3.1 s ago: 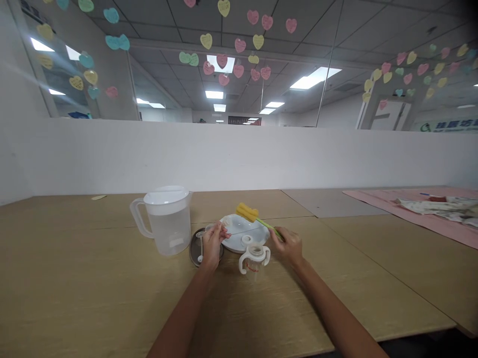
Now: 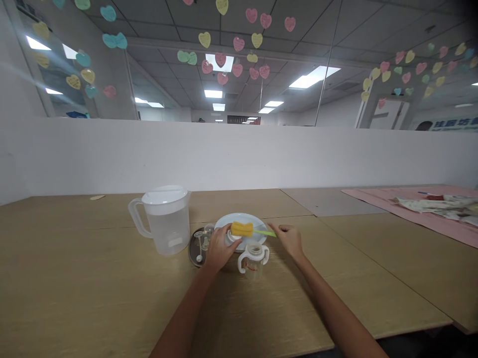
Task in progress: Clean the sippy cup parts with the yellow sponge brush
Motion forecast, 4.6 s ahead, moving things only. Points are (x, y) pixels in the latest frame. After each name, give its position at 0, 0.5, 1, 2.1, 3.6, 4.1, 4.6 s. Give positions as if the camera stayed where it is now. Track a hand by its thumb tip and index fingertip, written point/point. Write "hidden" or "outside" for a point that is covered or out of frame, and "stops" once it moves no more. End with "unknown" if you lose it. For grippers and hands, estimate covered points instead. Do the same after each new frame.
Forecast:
yellow sponge brush with green handle: (254, 231) (260, 222) (254, 230) stops
white screw collar ring: (232, 236) (233, 228) (237, 228) (236, 227) hidden (207, 236) (208, 243)

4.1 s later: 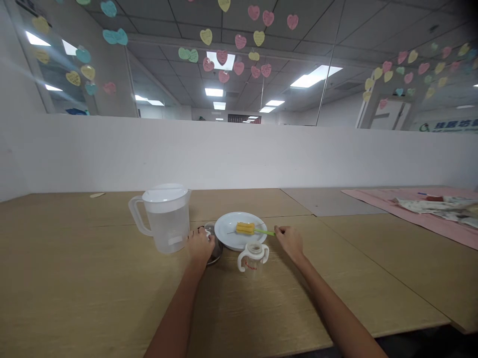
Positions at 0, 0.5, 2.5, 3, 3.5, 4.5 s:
yellow sponge brush with green handle: (255, 230) (255, 230) (265, 226) (269, 245) stops
thin wire straw brush: (232, 233) (232, 233) (232, 233) (240, 218) (251, 192) (220, 206)
left hand: (210, 236)/(205, 235) (212, 235)/(200, 237) (237, 235)/(239, 234) (234, 236)/(238, 237) stops
right hand: (276, 227)/(277, 238) (276, 227)/(277, 237) (270, 230)/(267, 232) (254, 212)/(259, 214) (249, 190)/(247, 203) (234, 201)/(239, 215)

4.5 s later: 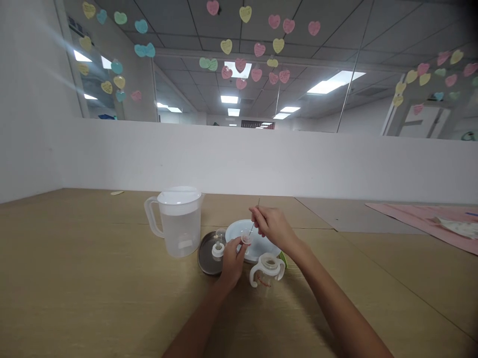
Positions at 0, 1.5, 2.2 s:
thin wire straw brush: (255, 220) (243, 238) (250, 236)
right hand: (251, 208)/(254, 223) (239, 231)/(245, 245) (246, 226)/(252, 240)

